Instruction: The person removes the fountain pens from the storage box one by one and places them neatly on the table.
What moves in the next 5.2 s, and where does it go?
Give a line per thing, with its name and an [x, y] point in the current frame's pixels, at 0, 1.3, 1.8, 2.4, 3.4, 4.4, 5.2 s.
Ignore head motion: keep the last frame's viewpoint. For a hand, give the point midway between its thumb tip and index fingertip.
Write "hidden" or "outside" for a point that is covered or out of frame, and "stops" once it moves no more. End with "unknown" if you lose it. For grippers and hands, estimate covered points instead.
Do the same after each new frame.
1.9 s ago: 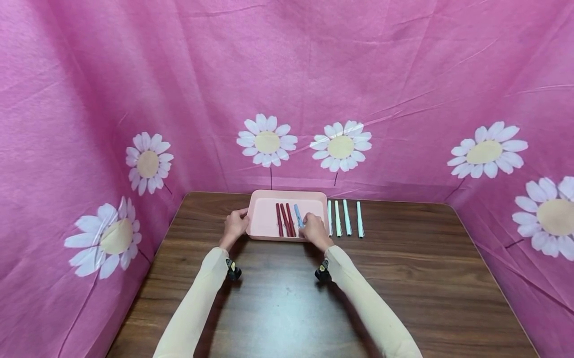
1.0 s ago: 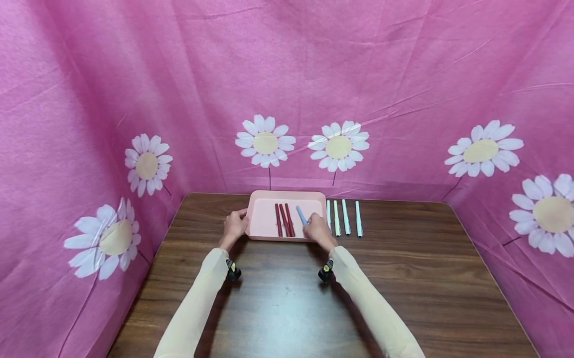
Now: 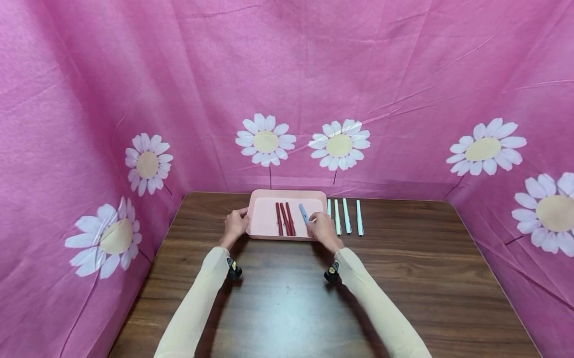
blue fountain pen: [306, 217] [348, 206] [368, 211] [367, 215] stops
right hand: [315, 224] [359, 212] [378, 218] [379, 224] [376, 216] [338, 209] [308, 217]

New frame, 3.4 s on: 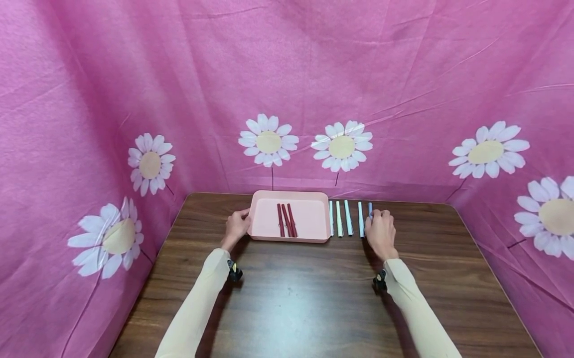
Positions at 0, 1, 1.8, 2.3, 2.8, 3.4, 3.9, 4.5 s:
dark red fountain pen: [292, 220] [292, 220] [292, 220] [292, 220] [294, 219] [296, 217] [304, 208] [321, 203]
right hand: [378, 218] [341, 210] [310, 218] [301, 225] [301, 229] [304, 227] [312, 217] [328, 212]

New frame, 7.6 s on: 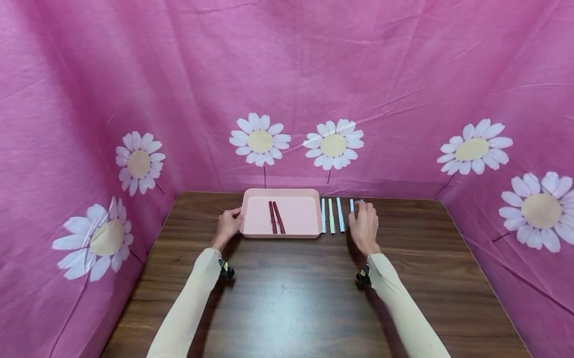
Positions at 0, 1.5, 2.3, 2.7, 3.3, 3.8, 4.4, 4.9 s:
dark red fountain pen: [279, 217] [279, 217] [283, 215] [290, 213] [288, 214] [288, 215] [292, 208] [305, 201]
right hand: [362, 209] [288, 224] [292, 227] [295, 217] [301, 225] [302, 227] [306, 218] [318, 210]

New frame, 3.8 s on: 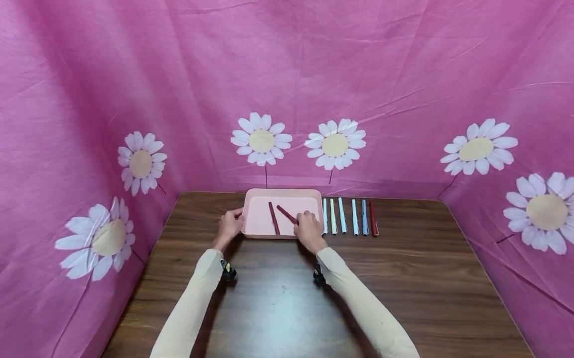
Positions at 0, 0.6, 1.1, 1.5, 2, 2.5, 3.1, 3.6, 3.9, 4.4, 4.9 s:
dark red fountain pen: [289, 216] [293, 209] [306, 201] [324, 198] [342, 204] [358, 205] [378, 207] [381, 216] [381, 218] [383, 221] [383, 221]
right hand: [303, 227] [308, 218] [320, 211] [335, 209] [355, 212] [374, 216] [392, 220] [393, 231] [393, 232] [391, 220] [369, 212]

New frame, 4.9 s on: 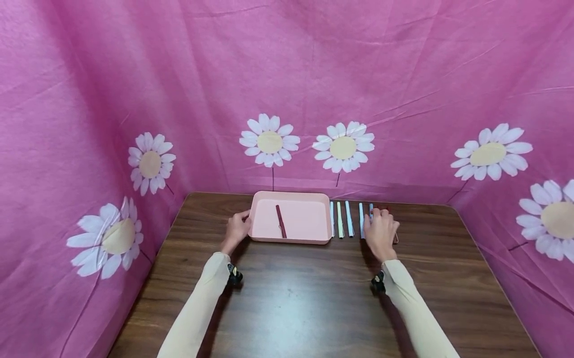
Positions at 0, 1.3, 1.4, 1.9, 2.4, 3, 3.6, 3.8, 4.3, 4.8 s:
dark red fountain pen: [281, 222] [281, 222] [281, 222] [281, 222] [280, 219] [288, 218] [293, 219] [291, 219] [292, 222] [302, 211]
right hand: [376, 216] [304, 219] [300, 221] [285, 228] [283, 233] [294, 231] [301, 228] [303, 228] [308, 233] [315, 222]

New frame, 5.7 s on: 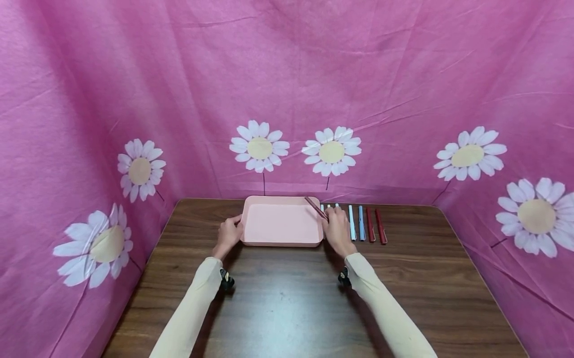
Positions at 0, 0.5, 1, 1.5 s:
dark red fountain pen: [317, 209] [332, 208] [353, 206] [373, 209]
right hand: [331, 217] [345, 217] [366, 215] [385, 218]

